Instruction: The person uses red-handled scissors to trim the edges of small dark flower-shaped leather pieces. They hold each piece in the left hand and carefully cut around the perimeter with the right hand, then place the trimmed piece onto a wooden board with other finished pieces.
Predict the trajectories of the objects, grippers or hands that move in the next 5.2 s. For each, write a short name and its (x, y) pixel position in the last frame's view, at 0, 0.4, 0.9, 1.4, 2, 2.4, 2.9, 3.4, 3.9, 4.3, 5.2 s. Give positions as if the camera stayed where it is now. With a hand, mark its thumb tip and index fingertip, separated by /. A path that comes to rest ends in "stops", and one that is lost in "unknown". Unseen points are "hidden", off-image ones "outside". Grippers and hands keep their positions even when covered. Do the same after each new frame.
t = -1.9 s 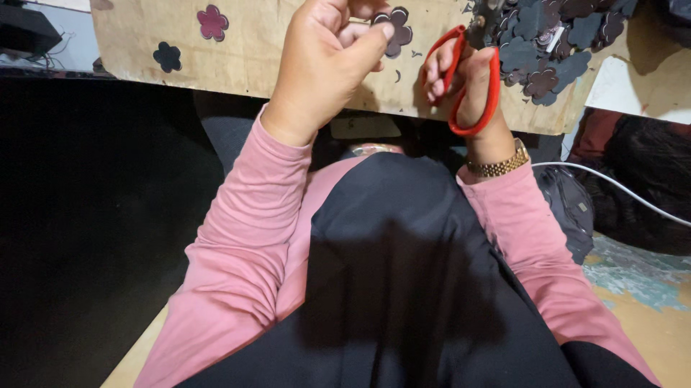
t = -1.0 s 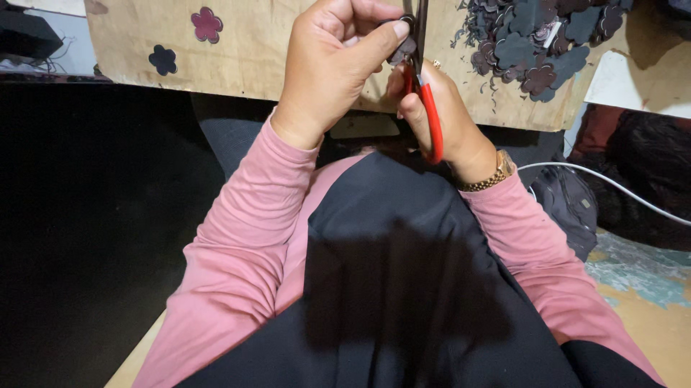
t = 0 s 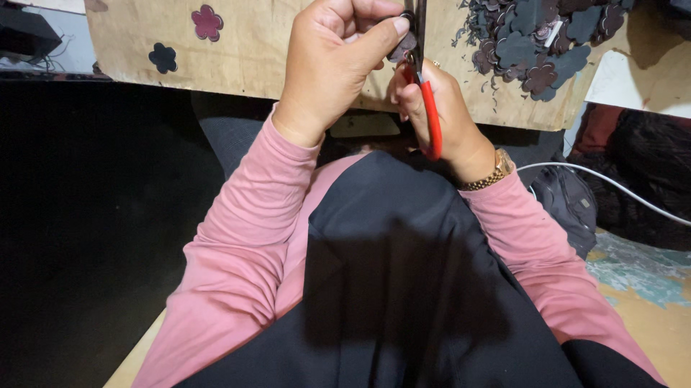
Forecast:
red-handled scissors: (417, 56) (413, 60) (413, 58) (411, 56) (470, 23) (468, 28) (463, 28) (467, 22) (637, 77) (632, 56) (630, 55)
dark brown leather flower piece: (402, 37) (400, 36) (399, 36) (399, 33) (377, 2) (376, 2) (372, 0) hidden hidden hidden hidden
left hand: (400, 25)/(400, 16) (395, 23)/(392, 7) (395, 23)/(392, 8) (394, 19)/(396, 6) (379, 14)/outside (379, 17)/outside outside outside (456, 67)/outside unknown
right hand: (408, 92)/(392, 78) (408, 103)/(393, 90) (407, 95)/(391, 89) (407, 91)/(390, 91) (481, 36)/(429, 60) (479, 45)/(425, 57) (469, 39)/(421, 58) (460, 25)/(420, 46) (629, 83)/(579, 53) (632, 45)/(584, 32) (619, 31)/(586, 27)

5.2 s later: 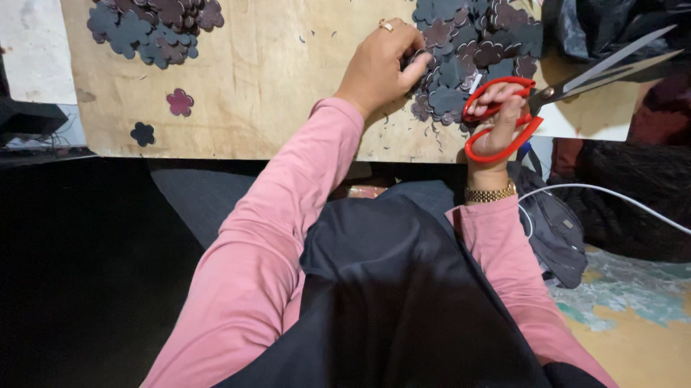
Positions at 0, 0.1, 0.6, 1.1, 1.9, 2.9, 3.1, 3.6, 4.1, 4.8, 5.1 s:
red-handled scissors: (547, 94) (545, 92) (546, 93) (533, 66) (503, 29) (518, 28) (525, 54) (526, 71) (513, 74) (464, 66) (402, 103)
dark brown leather flower piece: (436, 33) (436, 33) (436, 33) (433, 37) (395, 28) (421, 58) (427, 80) (413, 84) (404, 73) (391, 65) (378, 56)
left hand: (434, 49)/(423, 40) (436, 53)/(422, 44) (438, 55)/(423, 52) (426, 50)/(419, 38) (400, 25)/outside (419, 67)/(418, 58) (408, 90)/(406, 79) (383, 93)/(395, 105) (397, 90)/(382, 77) (374, 77)/(370, 71) (369, 74)/(358, 59)
right hand: (531, 76)/(507, 73) (527, 77)/(504, 75) (527, 75)/(503, 76) (469, 57)/(479, 60) (457, 21)/(467, 25) (446, 64)/(464, 55) (440, 90)/(463, 75) (429, 104)/(459, 88) (425, 105)/(453, 84) (417, 109)/(420, 98) (382, 154)/(378, 112)

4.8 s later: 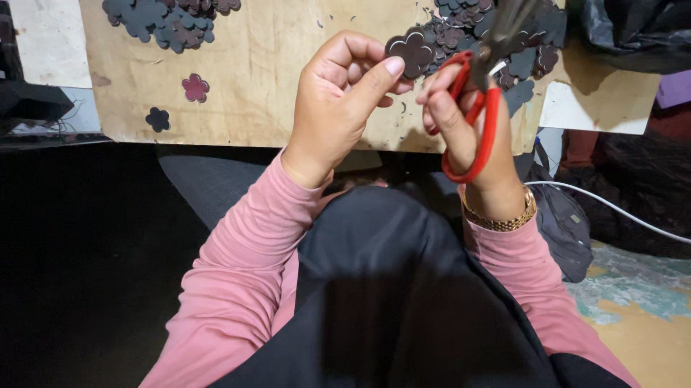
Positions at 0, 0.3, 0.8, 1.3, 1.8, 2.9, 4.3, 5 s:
red-handled scissors: (485, 56) (419, 93) (411, 102) (408, 100) (403, 104) (402, 104) (398, 114) (398, 121)
dark brown leather flower piece: (409, 54) (398, 44) (407, 50) (404, 49) (394, 49) (394, 50) (376, 46) (379, 68)
left hand: (392, 65)/(388, 59) (387, 62)/(376, 47) (395, 67)/(380, 55) (392, 66)/(378, 55) (385, 64)/(372, 53) (388, 70)/(382, 76) (373, 67)/(372, 78) (372, 87)/(360, 99)
right hand: (434, 99)/(437, 88) (398, 145)/(394, 102) (396, 153)/(385, 118) (409, 139)/(385, 132) (408, 136)/(391, 143) (408, 142)/(380, 135) (419, 148)/(380, 148) (420, 154)/(386, 154)

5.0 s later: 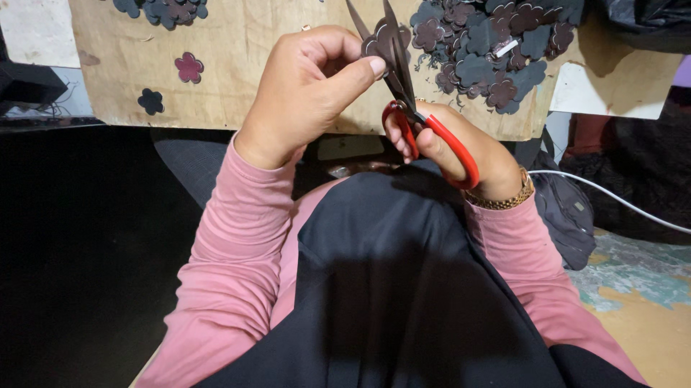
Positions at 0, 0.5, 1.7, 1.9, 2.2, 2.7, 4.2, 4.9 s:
red-handled scissors: (405, 102) (404, 102) (405, 88) (409, 82) (409, 85) (409, 82) (421, 70) (411, 81)
dark brown leather flower piece: (385, 45) (384, 42) (389, 23) (400, 31) (400, 38) (400, 36) (394, 22) (405, 38)
left hand: (378, 65)/(365, 79) (377, 62)/(362, 76) (380, 44)/(368, 41) (390, 49)/(377, 48) (392, 56)/(378, 56) (393, 54)/(379, 53) (382, 41)/(384, 27) (395, 50)/(387, 47)
right hand: (428, 137)/(390, 139) (430, 130)/(398, 147) (409, 139)/(385, 116) (406, 133)/(387, 98) (411, 134)/(387, 109) (412, 130)/(391, 113) (378, 124)/(392, 87) (393, 125)/(383, 99)

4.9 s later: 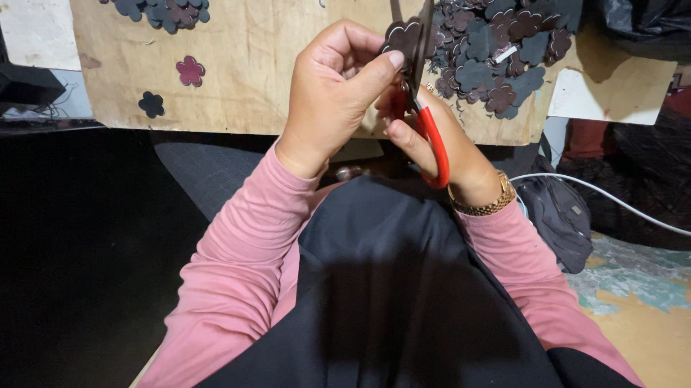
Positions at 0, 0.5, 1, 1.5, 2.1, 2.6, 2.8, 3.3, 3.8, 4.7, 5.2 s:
red-handled scissors: (410, 86) (410, 86) (405, 95) (402, 101) (402, 99) (401, 84) (413, 75) (492, 40) (523, 27) (523, 26) (529, 20)
dark brown leather flower piece: (405, 44) (405, 43) (390, 28) (392, 52) (395, 51) (394, 44) (383, 26) (407, 53) (395, 38) (404, 55) (394, 40)
left hand: (395, 56)/(387, 52) (394, 56)/(387, 53) (379, 47)/(370, 26) (382, 67)/(353, 44) (386, 65)/(351, 49) (383, 57)/(360, 22) (377, 46)/(370, 21) (398, 67)/(388, 58) (387, 51)/(383, 49) (404, 59)/(403, 54) (389, 50)/(392, 35)
right hand: (393, 130)/(383, 103) (407, 127)/(390, 116) (412, 133)/(379, 124) (410, 141)/(383, 130) (411, 138)/(389, 136) (391, 131)/(392, 115) (398, 123)/(400, 111) (412, 70)/(434, 54) (430, 65)/(452, 52) (430, 69)/(452, 47) (443, 66)/(455, 49)

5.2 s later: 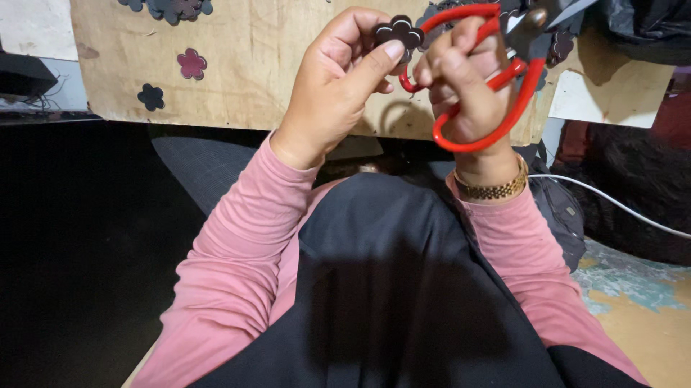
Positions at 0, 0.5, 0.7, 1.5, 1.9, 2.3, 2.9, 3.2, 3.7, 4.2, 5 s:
red-handled scissors: (533, 20) (413, 77) (409, 79) (409, 90) (407, 89) (487, 50) (495, 67) (473, 60) (408, 85) (397, 92) (397, 102)
dark brown leather flower piece: (398, 37) (388, 19) (395, 30) (399, 44) (396, 42) (404, 47) (398, 45) (394, 38) (385, 29) (385, 35) (393, 50)
left hand: (393, 47)/(396, 32) (382, 41)/(368, 4) (389, 49)/(368, 7) (390, 62)/(365, 31) (388, 58)/(364, 28) (392, 62)/(383, 45) (394, 53)/(394, 47) (388, 47)/(385, 34) (375, 45)/(373, 12) (371, 53)/(367, 29) (375, 65)/(351, 15)
right hand: (447, 64)/(459, 47) (375, 129)/(392, 91) (374, 131)/(391, 96) (392, 134)/(385, 110) (401, 131)/(383, 112) (423, 86)/(424, 73) (416, 84)/(437, 79) (411, 94)/(425, 72) (377, 133)/(374, 99) (374, 138)/(370, 103) (387, 151)/(370, 125)

